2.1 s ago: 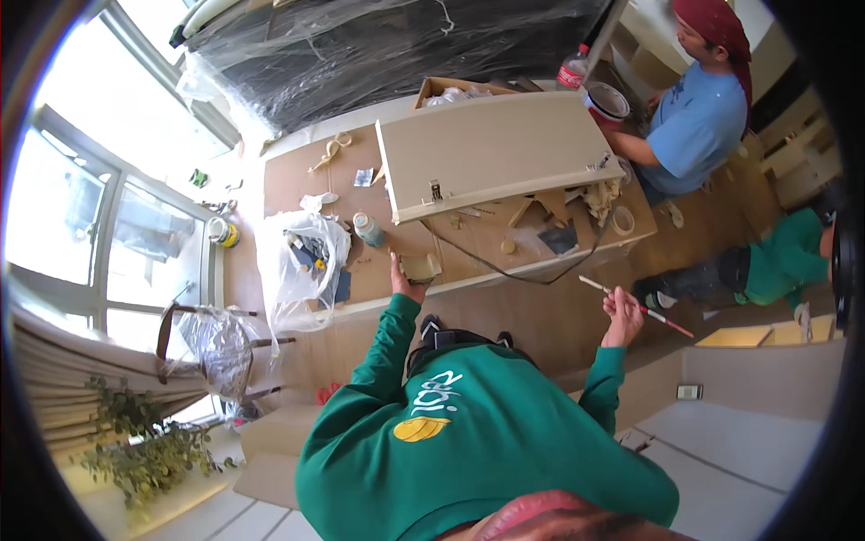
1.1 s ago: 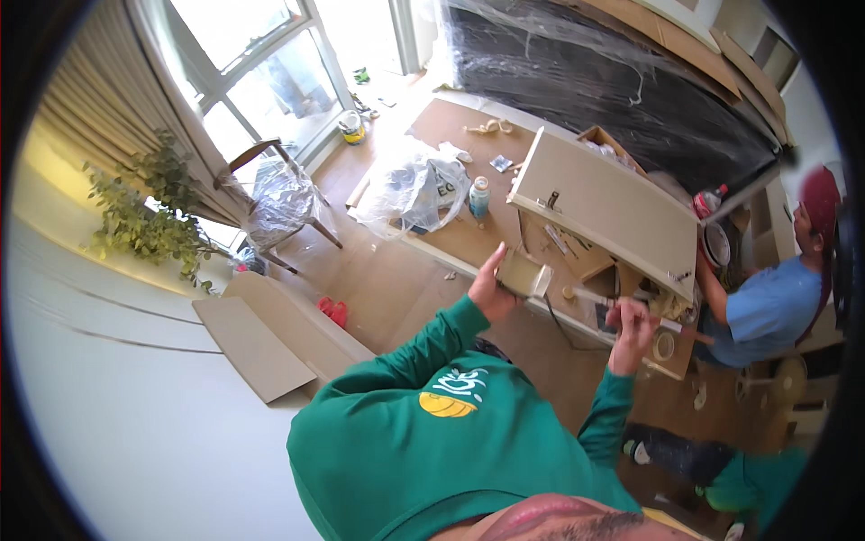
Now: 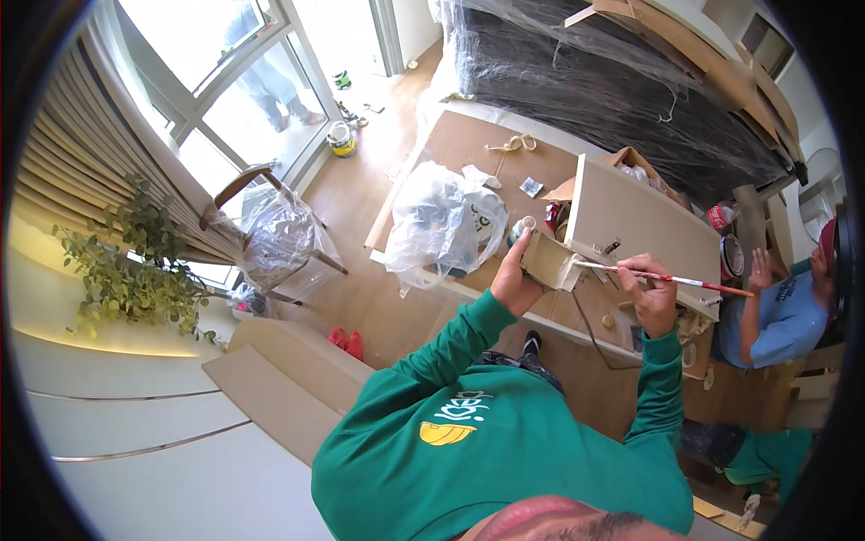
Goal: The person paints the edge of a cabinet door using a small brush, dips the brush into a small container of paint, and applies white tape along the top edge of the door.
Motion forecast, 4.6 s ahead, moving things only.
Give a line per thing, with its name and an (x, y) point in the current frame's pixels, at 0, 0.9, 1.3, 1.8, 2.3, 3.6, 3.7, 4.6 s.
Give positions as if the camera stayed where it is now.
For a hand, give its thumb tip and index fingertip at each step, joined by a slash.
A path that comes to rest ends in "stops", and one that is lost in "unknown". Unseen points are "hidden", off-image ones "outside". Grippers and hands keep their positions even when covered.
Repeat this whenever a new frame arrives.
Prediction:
thin red and white paintbrush: (664, 277) (745, 264) (734, 263) (724, 268) (719, 266) (728, 265) (728, 265) (714, 255)
small square paint container: (551, 261) (559, 239) (556, 247) (572, 226) (574, 228) (574, 231) stops
left hand: (525, 229)/(550, 230) (542, 221)/(557, 212) (540, 233)/(552, 223) (562, 210)/(571, 203) (565, 210)/(571, 205) (563, 215)/(574, 210) stops
right hand: (625, 271)/(626, 268) (737, 247)/(734, 243) (720, 243)/(719, 240) (717, 246)/(717, 244) (713, 245)/(714, 241) (724, 247)/(725, 244) (723, 247)/(725, 244) (709, 236)/(709, 233)

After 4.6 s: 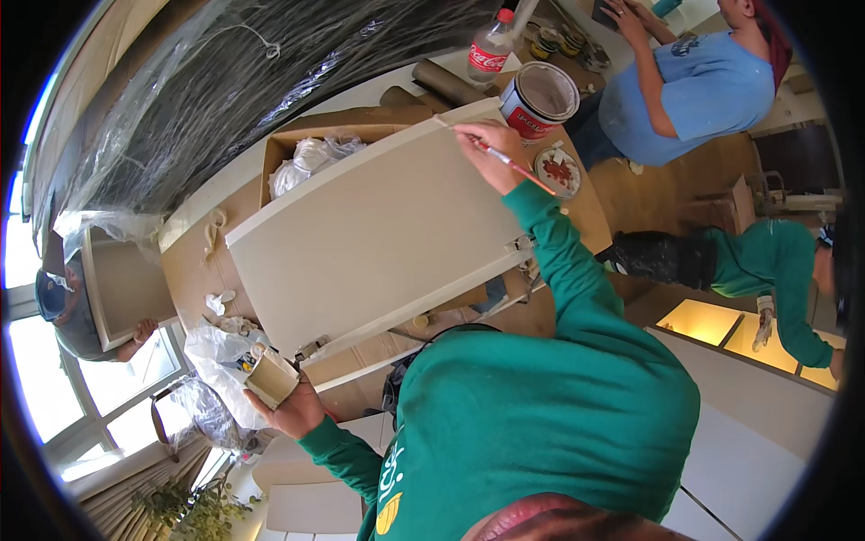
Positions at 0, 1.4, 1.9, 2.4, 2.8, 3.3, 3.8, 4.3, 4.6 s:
thin red and white paintbrush: (496, 154) (500, 153) (505, 146) (546, 128) (387, 339) (316, 441) (331, 456) (490, 242) (485, 187)
small square paint container: (272, 379) (276, 382) (277, 389) (279, 396) (284, 374) (269, 429) (254, 427) (238, 408) (237, 399)
left hand: (247, 393)/(249, 364) (252, 398)/(254, 371) (254, 405)/(255, 378) (256, 411)/(254, 384) (248, 394)/(262, 354) (235, 436)/(247, 407) (222, 434)/(233, 408) (216, 421)/(218, 394) (215, 415)/(216, 388)
right hand: (468, 133)/(465, 127) (466, 137)/(463, 129) (470, 131)/(469, 123) (515, 109)/(513, 102) (353, 347)/(337, 342) (292, 437)/(279, 437) (295, 449)/(281, 443) (448, 215)/(449, 196) (444, 163)/(445, 151)

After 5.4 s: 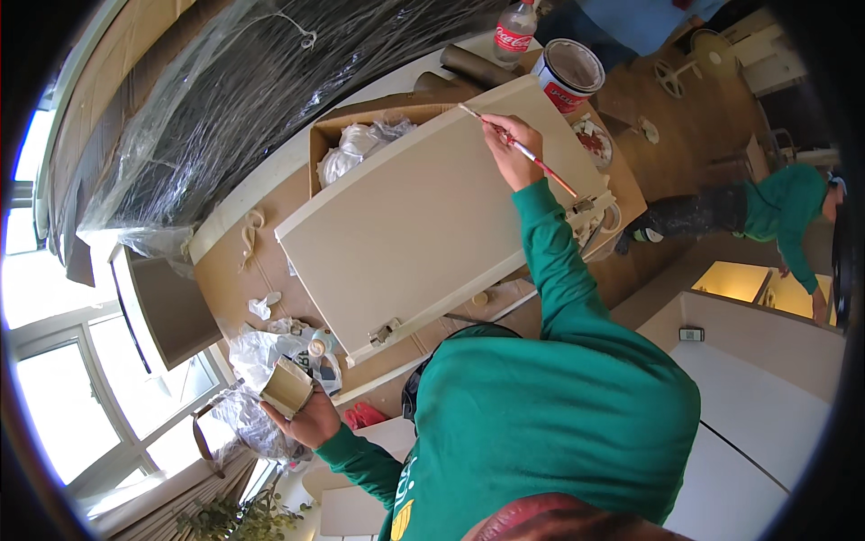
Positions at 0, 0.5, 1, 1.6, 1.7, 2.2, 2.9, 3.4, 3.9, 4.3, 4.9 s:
thin red and white paintbrush: (520, 147) (533, 129) (520, 137) (524, 130) (509, 138) (501, 147) (483, 154) (535, 123) (562, 105) (566, 123) (350, 408)
small square paint container: (286, 387) (287, 385) (289, 387) (289, 387) (289, 388) (289, 390) (291, 390) (287, 385) (289, 386) (292, 383) (301, 412)
left hand: (264, 404)/(265, 377) (264, 402)/(265, 375) (266, 403)/(267, 376) (267, 405)/(267, 377) (267, 404)/(268, 377) (267, 407)/(267, 380) (267, 407)/(268, 380) (265, 402)/(266, 374) (265, 402)/(265, 375) (270, 402)/(269, 373) (268, 425)/(283, 393)
right hand: (484, 128)/(484, 121) (500, 113)/(501, 105) (480, 124)/(478, 116) (484, 117)/(483, 112) (470, 126)/(469, 120) (458, 133)/(457, 129) (448, 137)/(448, 132) (503, 107)/(503, 103) (540, 89)/(542, 84) (522, 98)/(520, 87) (321, 418)/(313, 414)

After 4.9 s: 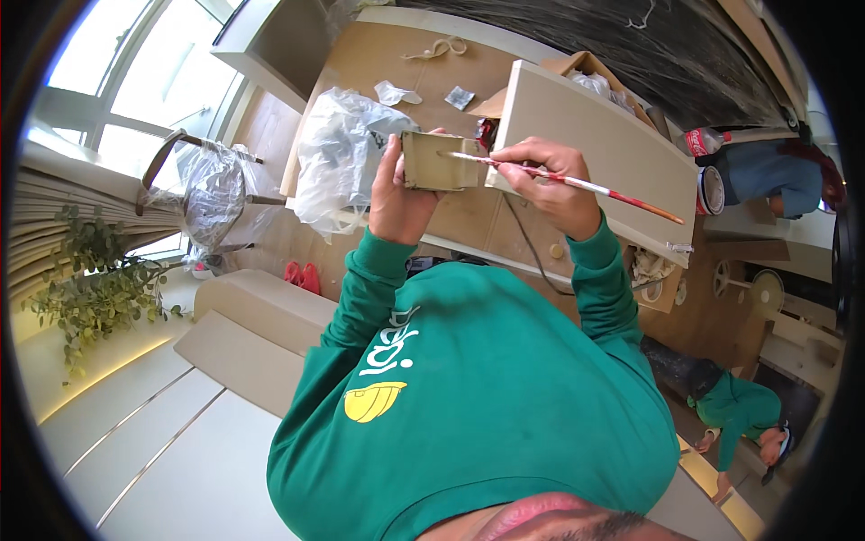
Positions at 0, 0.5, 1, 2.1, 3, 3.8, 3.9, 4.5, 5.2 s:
thin red and white paintbrush: (568, 181) (511, 206) (614, 214) (634, 166) (640, 162) (620, 146) (624, 139) (617, 137) (614, 137)
small square paint container: (439, 161) (384, 173) (383, 157) (381, 123) (384, 123) (375, 129) (373, 131) (364, 133) (363, 137)
left hand: (390, 138)/(440, 133) (339, 148)/(390, 143) (339, 137)/(381, 125) (346, 109)/(376, 98) (350, 107)/(378, 97) (341, 117)/(370, 103) (338, 119)/(367, 105) (329, 123)/(358, 108) (326, 128)/(356, 113)
right hand: (506, 170)/(497, 162) (462, 192)/(446, 178) (582, 183)/(577, 164) (628, 137)/(631, 135) (638, 137)/(640, 134) (615, 121)/(615, 118) (619, 122)/(620, 120) (608, 114)/(609, 111) (607, 115)/(608, 112)

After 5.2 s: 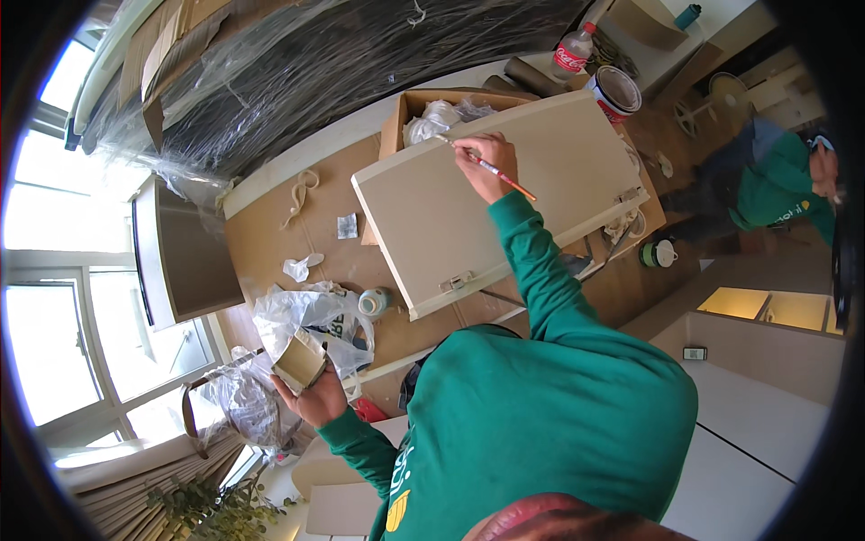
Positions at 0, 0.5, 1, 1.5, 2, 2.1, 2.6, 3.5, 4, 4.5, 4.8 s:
thin red and white paintbrush: (485, 165) (532, 147) (528, 155) (470, 292) (400, 413) (391, 427) (428, 436) (489, 203) (449, 201) (446, 195) (448, 193)
small square paint container: (300, 361) (299, 358) (307, 352) (335, 337) (316, 391) (315, 399) (312, 398) (281, 373) (276, 367) (271, 357) (273, 360)
left hand: (272, 377)/(280, 351) (273, 373)/(281, 345) (278, 367)/(286, 339) (294, 342)/(317, 317) (272, 387)/(304, 369) (270, 396)/(303, 375) (268, 396)/(301, 374) (254, 382)/(263, 359) (250, 376)/(258, 353) (245, 366)/(254, 343) (246, 367)/(256, 344)
right hand: (463, 150)/(461, 146) (511, 130)/(511, 123) (506, 136)/(507, 131) (414, 301)/(401, 292) (342, 412)/(330, 403) (341, 420)/(325, 415) (376, 425)/(358, 423) (447, 185)/(442, 174) (417, 183)/(415, 172) (420, 177)/(418, 168) (424, 173)/(421, 165)

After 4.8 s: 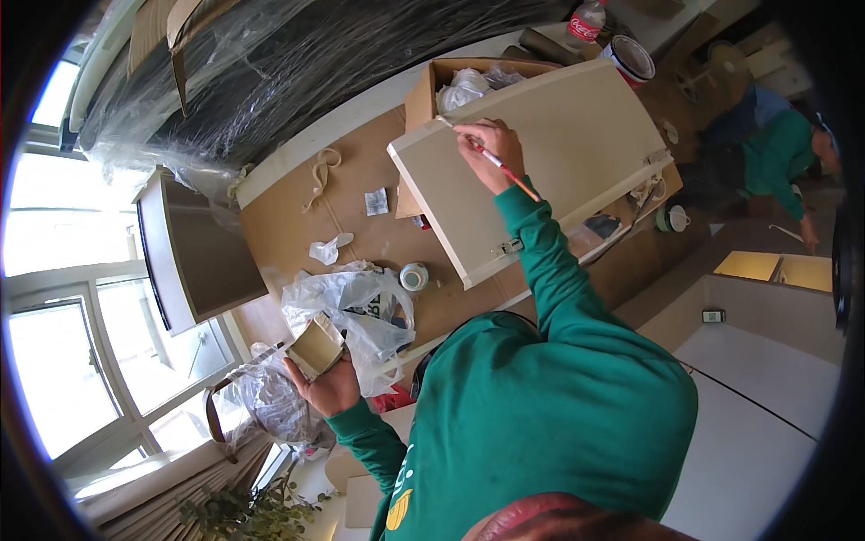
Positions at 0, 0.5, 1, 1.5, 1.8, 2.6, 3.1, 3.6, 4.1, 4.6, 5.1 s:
thin red and white paintbrush: (491, 157) (511, 144) (482, 154) (468, 161) (456, 165) (458, 160) (490, 149) (461, 156) (521, 137) (463, 160) (496, 142)
small square paint container: (315, 349) (314, 349) (314, 349) (314, 352) (315, 353) (316, 356) (316, 358) (316, 357) (316, 356) (320, 365) (322, 370)
left hand: (286, 361)/(294, 334) (284, 364)/(293, 334) (284, 366)/(294, 337) (286, 366)/(293, 343) (287, 367)/(294, 342) (288, 371)/(296, 347) (288, 371)/(296, 348) (287, 372)/(295, 348) (288, 370)/(296, 345) (291, 379)/(296, 352) (295, 387)/(301, 361)
right hand: (465, 137)/(461, 130) (480, 128)/(477, 121) (456, 137)/(454, 132) (435, 149)/(432, 142) (423, 156)/(420, 148) (422, 151)/(420, 146) (453, 136)/(451, 130) (425, 147)/(424, 141) (486, 121)/(484, 116) (423, 149)/(422, 144) (454, 133)/(453, 126)

